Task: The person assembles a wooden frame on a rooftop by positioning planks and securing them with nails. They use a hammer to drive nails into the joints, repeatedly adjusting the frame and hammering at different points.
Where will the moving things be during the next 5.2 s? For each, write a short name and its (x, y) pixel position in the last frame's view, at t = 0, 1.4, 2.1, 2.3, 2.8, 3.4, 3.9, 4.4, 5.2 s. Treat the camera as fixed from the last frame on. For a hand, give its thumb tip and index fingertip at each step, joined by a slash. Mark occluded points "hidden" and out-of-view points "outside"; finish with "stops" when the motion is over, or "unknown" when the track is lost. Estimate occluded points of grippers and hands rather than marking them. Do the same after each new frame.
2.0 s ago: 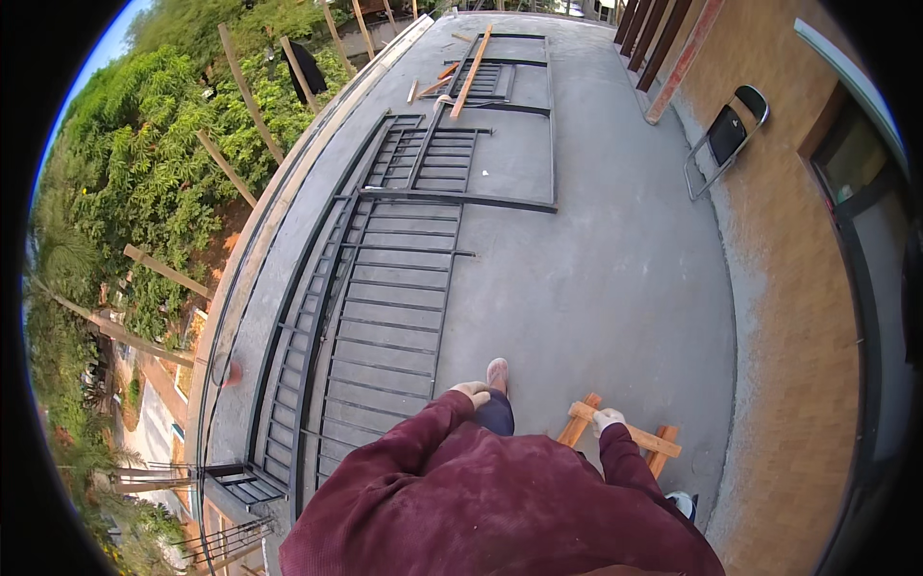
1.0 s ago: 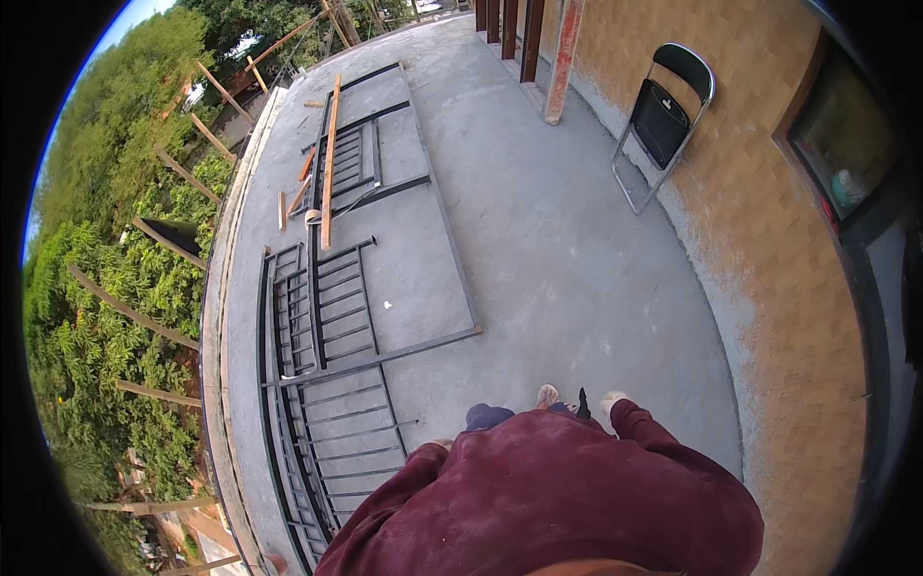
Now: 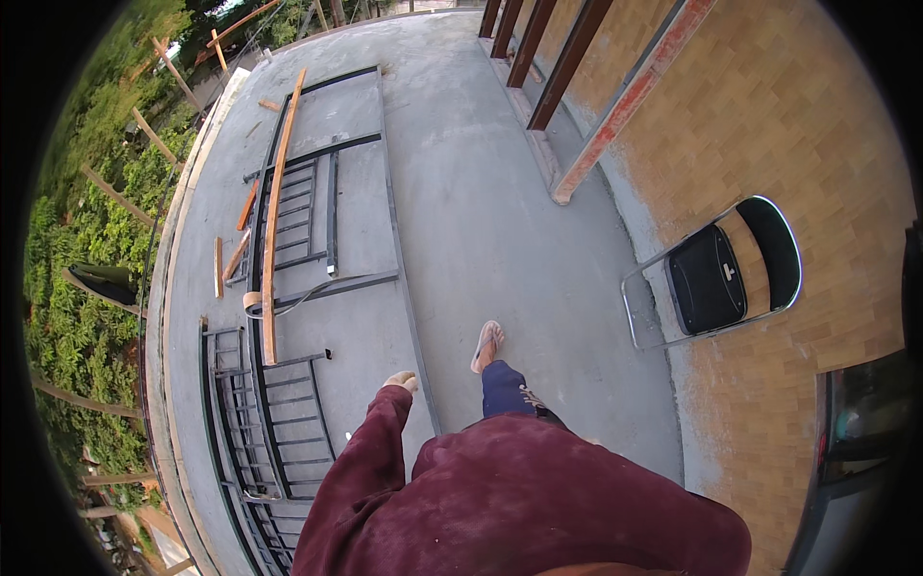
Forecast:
short reddish-brown wooden plank: hidden (520, 55) (520, 55) (520, 55) (520, 55) (537, 79) (527, 65) (511, 23) (494, 46)
left hand: (416, 379)/(414, 374) (408, 120)/(402, 138) (426, 62)/(422, 71) (431, 51)/(427, 61) (469, 38)/(464, 44) (458, 30)/(458, 35) (459, 29)/(459, 34) (459, 38)/(458, 44) (449, 72)/(448, 80)
right hand: (567, 444)/(572, 446) (512, 153)/(517, 159) (486, 46)/(495, 50) (491, 40)/(500, 45) (513, 58)/(518, 61) (542, 87)/(549, 87) (532, 73)/(538, 76) (528, 24)/(520, 26) (497, 42)/(500, 45)

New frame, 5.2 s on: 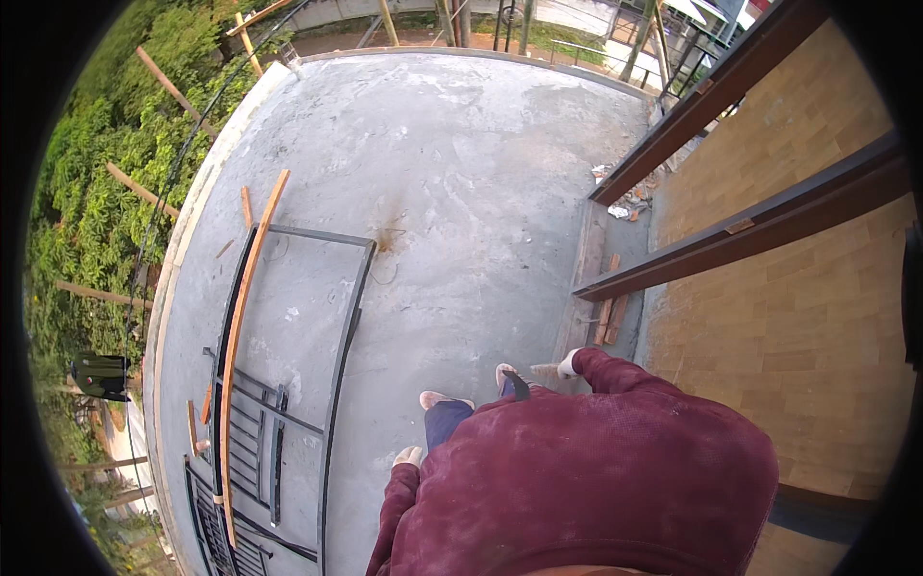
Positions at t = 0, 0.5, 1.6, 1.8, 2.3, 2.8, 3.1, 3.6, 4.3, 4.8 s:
short reddish-brown wooden plank: (555, 370) hidden (318, 552) (315, 560) (306, 572) outside outside outside outside outside
left hand: (420, 448)/(418, 447) (391, 475)/(396, 472) outside outside outside outside outside outside outside outside
right hand: (562, 381)/(568, 377) (518, 372)/(520, 366) (310, 553)/(307, 545) (308, 562)/(306, 556) outside outside outside outside outside unknown

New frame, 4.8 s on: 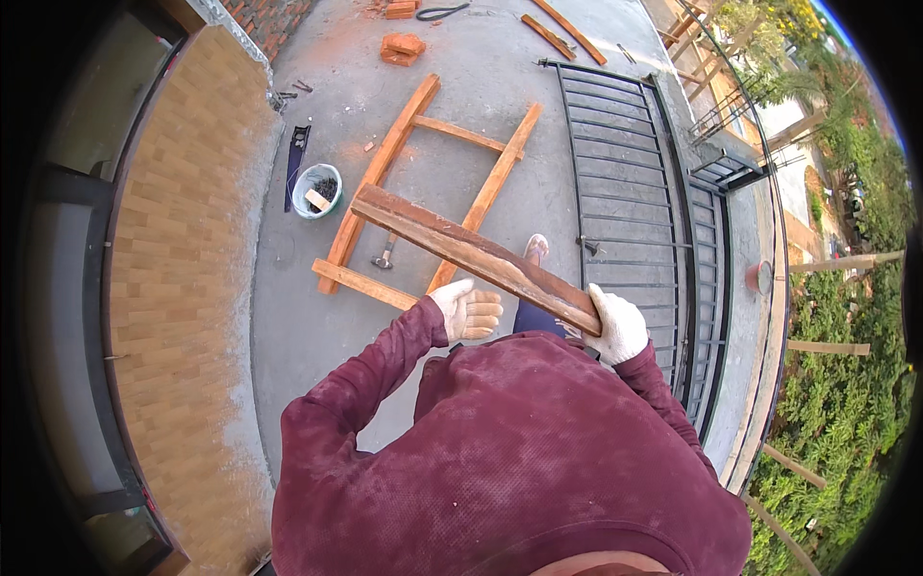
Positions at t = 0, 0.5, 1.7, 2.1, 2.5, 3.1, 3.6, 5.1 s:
short reddish-brown wooden plank: (479, 256) (504, 59) (443, 64) (474, 51) (461, 60) (459, 122) (457, 135) (463, 123)
left hand: (470, 277)/(495, 296) (494, 135)/(475, 92) (458, 78)/(446, 94) (484, 60)/(474, 74) (469, 75)/(458, 86) (461, 132)/(454, 141) (469, 142)/(464, 151) (453, 160)/(456, 165)
right hand: (587, 333)/(594, 284) (563, 92)/(530, 72) outside outside outside (403, 93)/(396, 105) (396, 117)/(395, 123) (405, 123)/(395, 133)

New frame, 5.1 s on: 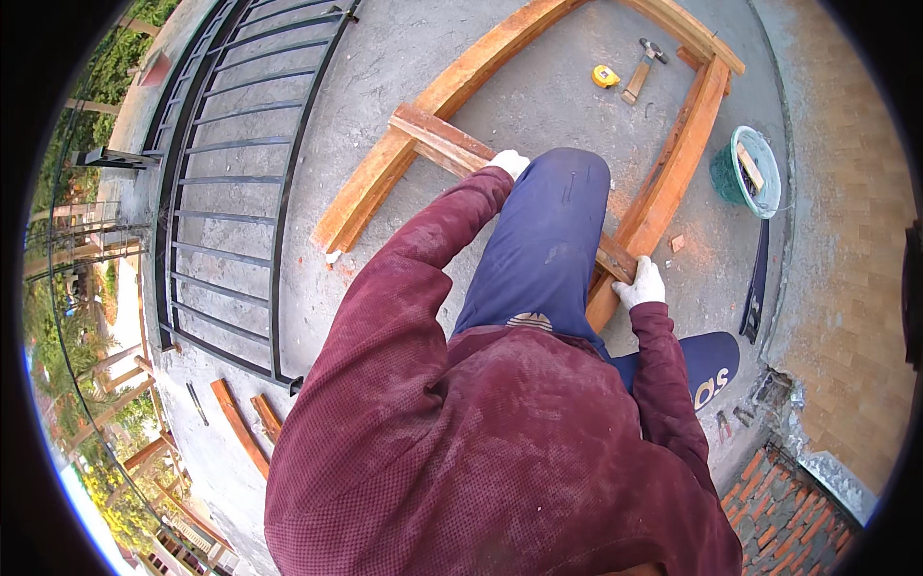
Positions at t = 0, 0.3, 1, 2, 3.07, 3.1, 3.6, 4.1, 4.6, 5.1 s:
short reddish-brown wooden plank: (516, 187) (530, 198) (539, 199) (540, 203) (591, 213) (591, 213) (591, 213) (579, 208) (540, 211) (536, 209)
pale green bucket of nails: (748, 171) (748, 171) (748, 171) (748, 171) (718, 185) (716, 184) (722, 223) stops
left hand: (529, 181)/(524, 177) (513, 153)/(512, 161) (490, 158)/(484, 154) (525, 150)/(539, 120) (627, 229)/(616, 220) (626, 229)/(615, 221) (632, 226)/(619, 221) (581, 88)/(582, 92) (466, 153)/(464, 147) (462, 155)/(463, 145)
right hand: (615, 284)/(638, 261) (613, 280)/(636, 251) (609, 278)/(624, 258) (616, 270)/(634, 256) (746, 186)/(746, 176) (746, 189)/(745, 179) (714, 255)/(706, 251) (605, 289)/(629, 263) stops

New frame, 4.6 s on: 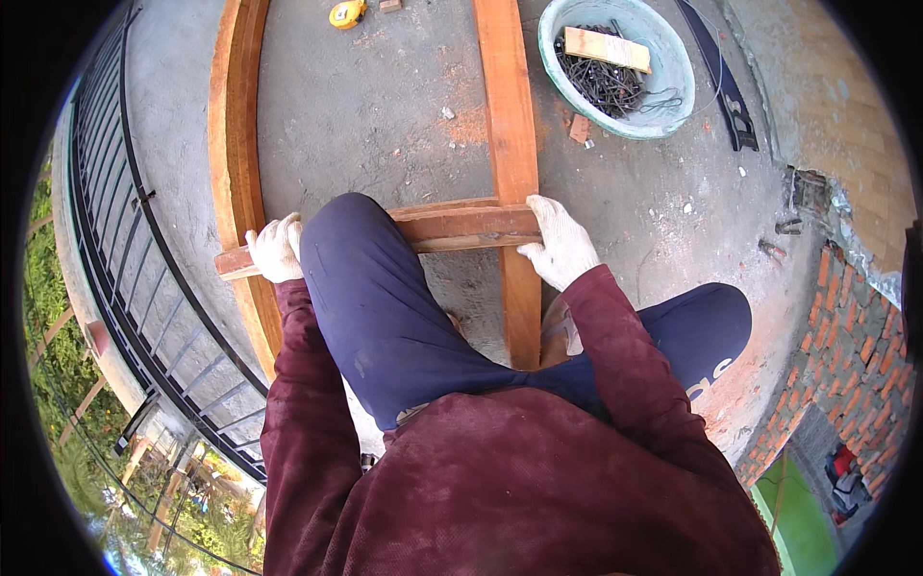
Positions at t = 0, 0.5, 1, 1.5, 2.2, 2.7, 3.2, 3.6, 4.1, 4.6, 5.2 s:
wooden-handled hammer: (389, 4) (389, 4) (389, 4) (389, 4) outside (651, 223) (669, 191) (644, 190) (646, 340) (641, 345) (645, 334)
left hand: (299, 221)/(296, 214) (300, 221)/(294, 212) (299, 214)/(295, 205) (355, 38)/(355, 32) outside/(362, 5) (417, 243)/(522, 229) (444, 105)/(450, 105) (550, 87)/(551, 71) (549, 70)/(554, 67) (557, 84)/(552, 74) (608, 43)/(605, 48)
right hand: (526, 244)/(534, 197) (524, 239)/(531, 196) (519, 212)/(536, 160) (474, 197)/(480, 163) (467, 196)/(479, 164) (787, 147)/(772, 125) (641, 177)/(654, 171) (628, 175)/(635, 168) (659, 312)/(650, 318) (653, 310)/(646, 317) (672, 289)/(662, 297)

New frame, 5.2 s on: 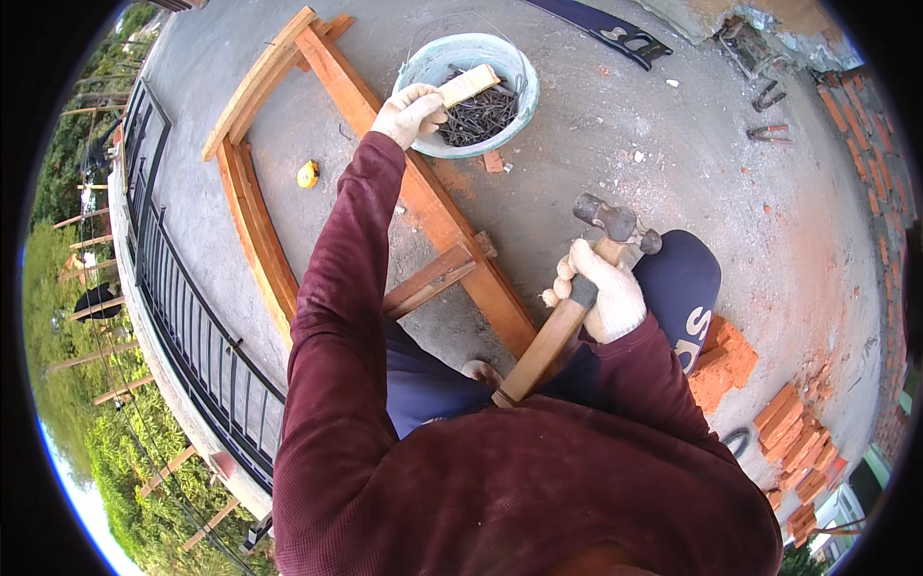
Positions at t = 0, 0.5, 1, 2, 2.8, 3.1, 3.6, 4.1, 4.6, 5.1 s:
short reddish-brown wooden plank: (404, 295) (404, 295) (404, 295) (404, 295) (404, 295) (404, 295) (404, 295) (404, 295) (404, 295) (365, 316)
wooden-handled hammer: (577, 300) (552, 283) (569, 296) (534, 282) (472, 270) (471, 272) (479, 266) (510, 278) (551, 315) (497, 302)
dark metal nail: hidden (421, 104) (410, 150) (395, 235) (442, 251) (440, 249) (447, 253) (448, 258) (448, 258) hidden
left hand: (436, 96)/(442, 98) (424, 114)/(430, 109) (458, 125)/(446, 116) (404, 225)/(404, 220) (451, 248)/(455, 238) (453, 246)/(455, 238) (458, 242)/(459, 232) (439, 238)/(438, 223) (296, 259)/(292, 250) (353, 300)/(353, 297)
right hand: (581, 244)/(576, 257) (554, 219)/(554, 227) (568, 258)/(568, 262) (528, 274)/(529, 232) (487, 288)/(488, 246) (489, 287)/(484, 245) (498, 280)/(495, 244) (515, 275)/(519, 253) (558, 319)/(563, 305) (509, 307)/(529, 286)

